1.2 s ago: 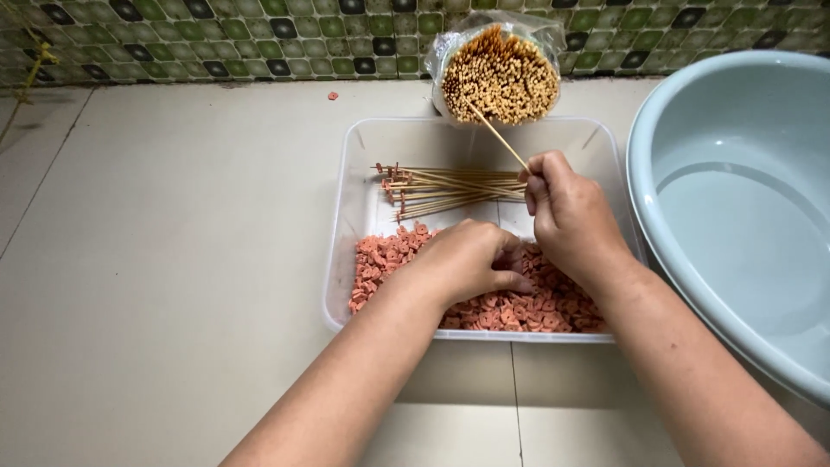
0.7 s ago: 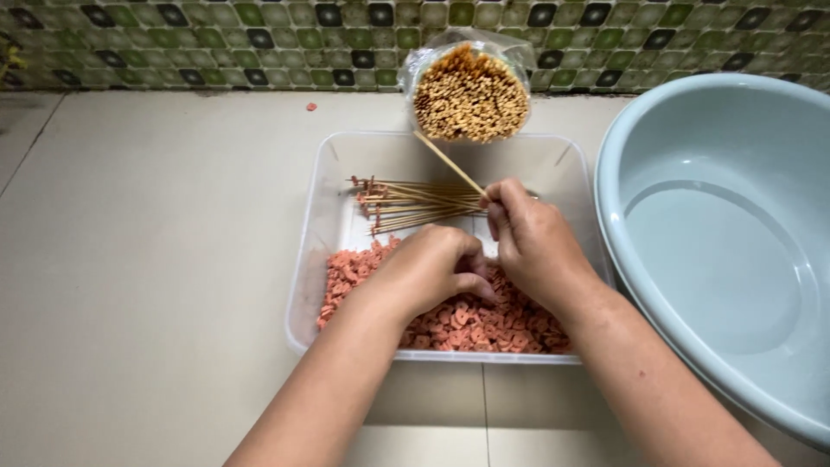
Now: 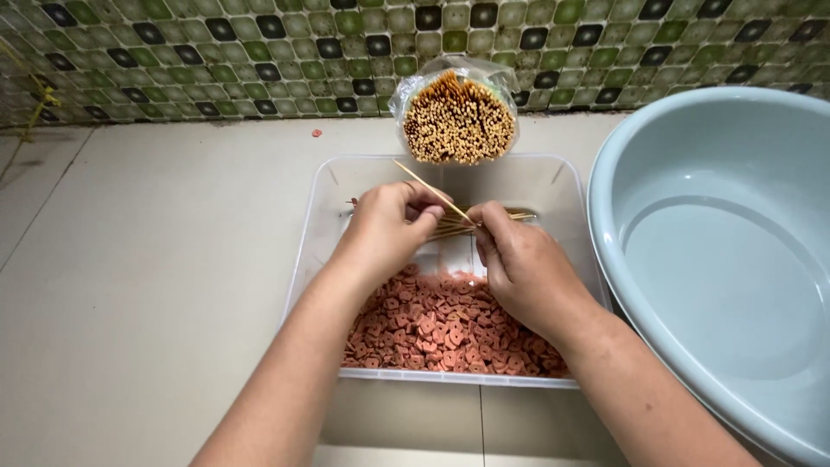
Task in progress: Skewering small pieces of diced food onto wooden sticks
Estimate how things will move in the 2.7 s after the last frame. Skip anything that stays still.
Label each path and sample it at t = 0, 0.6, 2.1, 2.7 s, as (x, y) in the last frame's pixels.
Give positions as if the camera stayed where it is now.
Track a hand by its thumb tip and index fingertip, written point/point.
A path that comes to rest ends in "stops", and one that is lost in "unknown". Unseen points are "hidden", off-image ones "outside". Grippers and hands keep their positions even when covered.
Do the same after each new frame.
wooden skewer: (440, 196) (435, 209) (448, 214) (437, 212)
small pink food slice: (429, 201) (395, 184) hidden (410, 192)
left hand: (437, 212)/(447, 207) (396, 193)/(402, 180) (431, 201)/(429, 192) (413, 190)/(422, 186)

